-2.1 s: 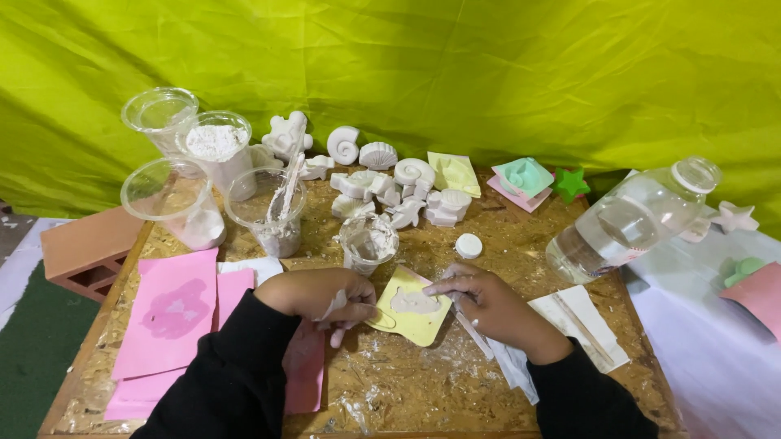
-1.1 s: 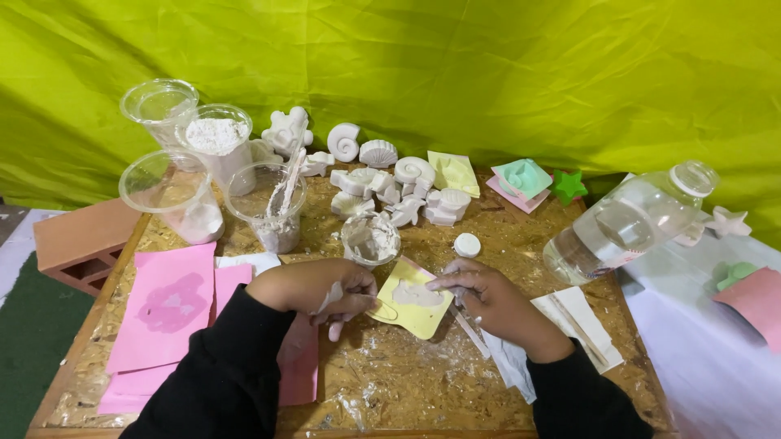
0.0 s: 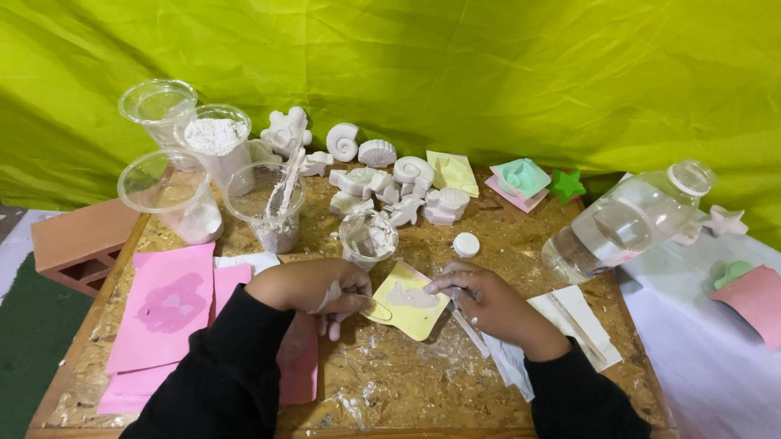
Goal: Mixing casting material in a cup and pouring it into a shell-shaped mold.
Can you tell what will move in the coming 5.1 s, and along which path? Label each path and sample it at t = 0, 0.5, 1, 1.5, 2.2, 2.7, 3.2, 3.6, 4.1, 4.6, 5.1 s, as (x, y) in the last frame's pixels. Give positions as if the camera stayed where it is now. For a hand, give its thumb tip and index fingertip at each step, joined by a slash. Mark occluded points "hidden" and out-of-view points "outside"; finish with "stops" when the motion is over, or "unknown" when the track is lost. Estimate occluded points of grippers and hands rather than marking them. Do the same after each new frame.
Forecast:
right hand: (451, 292)/(428, 287) (449, 288)/(425, 283) (466, 292)/(430, 296) (476, 285)/(439, 294) (468, 281)/(432, 285) (472, 284)/(432, 295) (459, 286)/(416, 285) (455, 281)/(416, 285) (464, 283)/(426, 296) (477, 295)/(426, 298) (481, 287)/(432, 288)

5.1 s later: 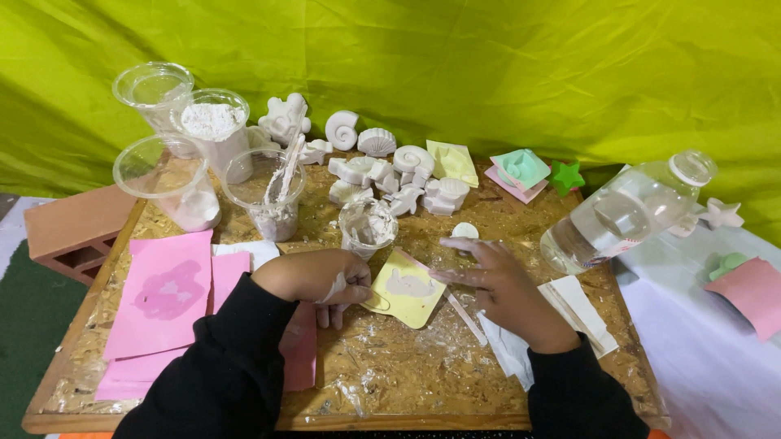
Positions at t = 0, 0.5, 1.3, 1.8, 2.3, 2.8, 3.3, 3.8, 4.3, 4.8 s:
small pink sheet with faint stain: (229, 272) (229, 272) (229, 272) (229, 272) (229, 272) (229, 272) (229, 272) (229, 272) (228, 290) (139, 274)
pink sheet with flower-shaped stain: (162, 294) (162, 294) (162, 294) (162, 294) (162, 294) (162, 294) (162, 294) (162, 294) (162, 294) (92, 294)
left hand: (368, 291)/(356, 306) (370, 292)/(356, 307) (370, 294)/(359, 310) (369, 298)/(361, 313) (368, 301)/(361, 314) (374, 308)/(361, 319) (373, 300)/(363, 312) (220, 289)/(224, 281) (236, 338)/(222, 307) (86, 303)/(98, 299)
right hand: (483, 280)/(434, 280) (479, 281)/(432, 285) (453, 285)/(442, 246) (450, 286)/(438, 250) (452, 287)/(441, 255) (417, 306)/(387, 281) (445, 281)/(432, 259) (465, 261)/(456, 252) (473, 313)/(464, 298) (472, 319)/(479, 292)

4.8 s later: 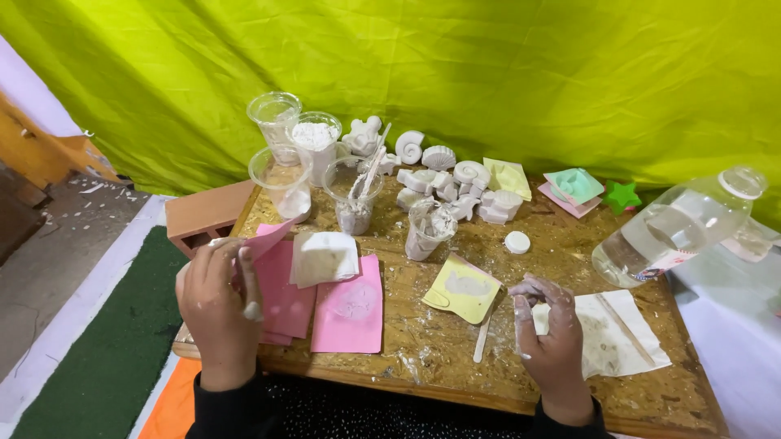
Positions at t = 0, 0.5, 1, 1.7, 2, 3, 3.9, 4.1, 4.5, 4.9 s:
small pink sheet with faint stain: (269, 239) (400, 311) (548, 339) (543, 287) (606, 270) (555, 268) (578, 257) (571, 349) (538, 299) (591, 260)
pink sheet with flower-shaped stain: (238, 250) (237, 271) stops
left hand: (242, 251)/(247, 251) (396, 307)/(392, 299) (437, 297)/(430, 275) (448, 311)/(439, 278) (450, 315)/(440, 271) (449, 317)/(438, 276) (449, 307)/(436, 272) (450, 304)/(438, 271) (448, 307)/(438, 272) (446, 305)/(443, 276)
right hand: (522, 303)/(529, 280) (473, 343)/(484, 290) (559, 362)/(532, 321) (595, 344)/(584, 313) (627, 307)/(636, 283) (602, 299)/(603, 272) (604, 300)/(613, 269) (617, 385)/(578, 344) (616, 361)/(601, 323) (608, 292)/(601, 264)

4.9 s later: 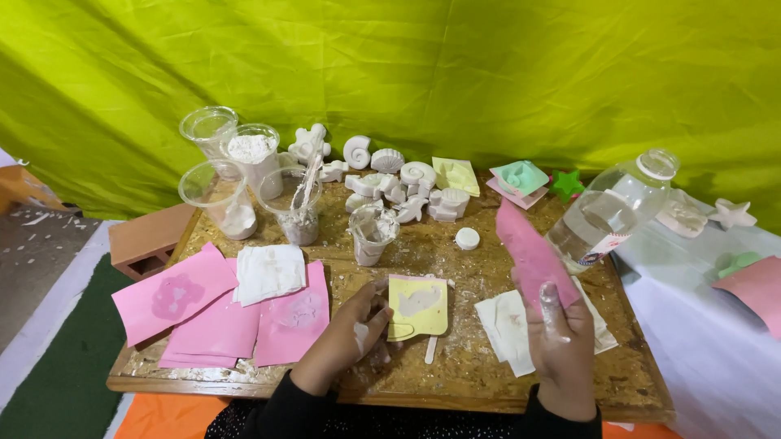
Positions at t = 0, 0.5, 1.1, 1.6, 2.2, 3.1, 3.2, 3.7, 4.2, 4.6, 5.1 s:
yellow silicone mold: (417, 306) (430, 298) (431, 298) (433, 300) (430, 302) (423, 303) stops
small pink sheet with faint stain: (530, 254) (518, 261) (530, 264) (534, 265) (500, 292) (502, 277) stops
left hand: (391, 312)/(390, 282) (422, 303)/(404, 260) (432, 342)/(426, 307) (434, 326)/(422, 290) (412, 322)/(416, 292) (387, 310)/(390, 287) (385, 311)/(390, 293) (383, 309)/(388, 286) (387, 301)/(378, 305) (390, 300)/(382, 301) (390, 303)/(383, 291)
right hand: (543, 285)/(539, 257) (546, 287)/(532, 265) (560, 289)/(553, 268) (563, 289)/(558, 268) (533, 296)/(461, 287) (474, 317)/(470, 275) (463, 308)/(462, 275) (459, 309)/(468, 288) stops

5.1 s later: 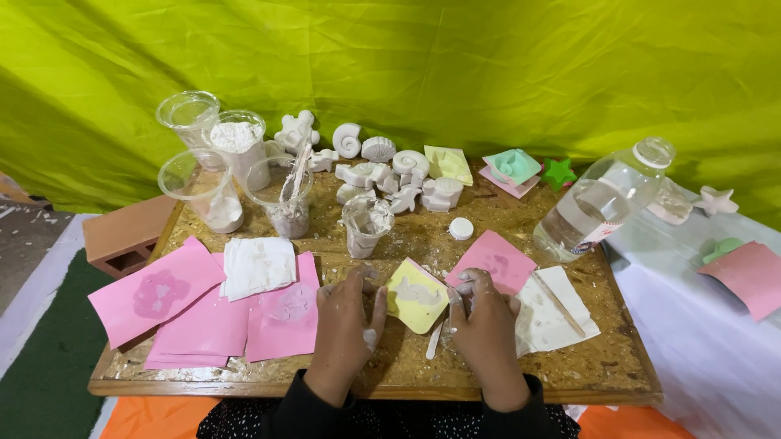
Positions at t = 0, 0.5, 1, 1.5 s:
right hand: (451, 298)/(457, 281) (456, 304)/(459, 280) (468, 299)/(470, 277) (470, 301)/(474, 281)

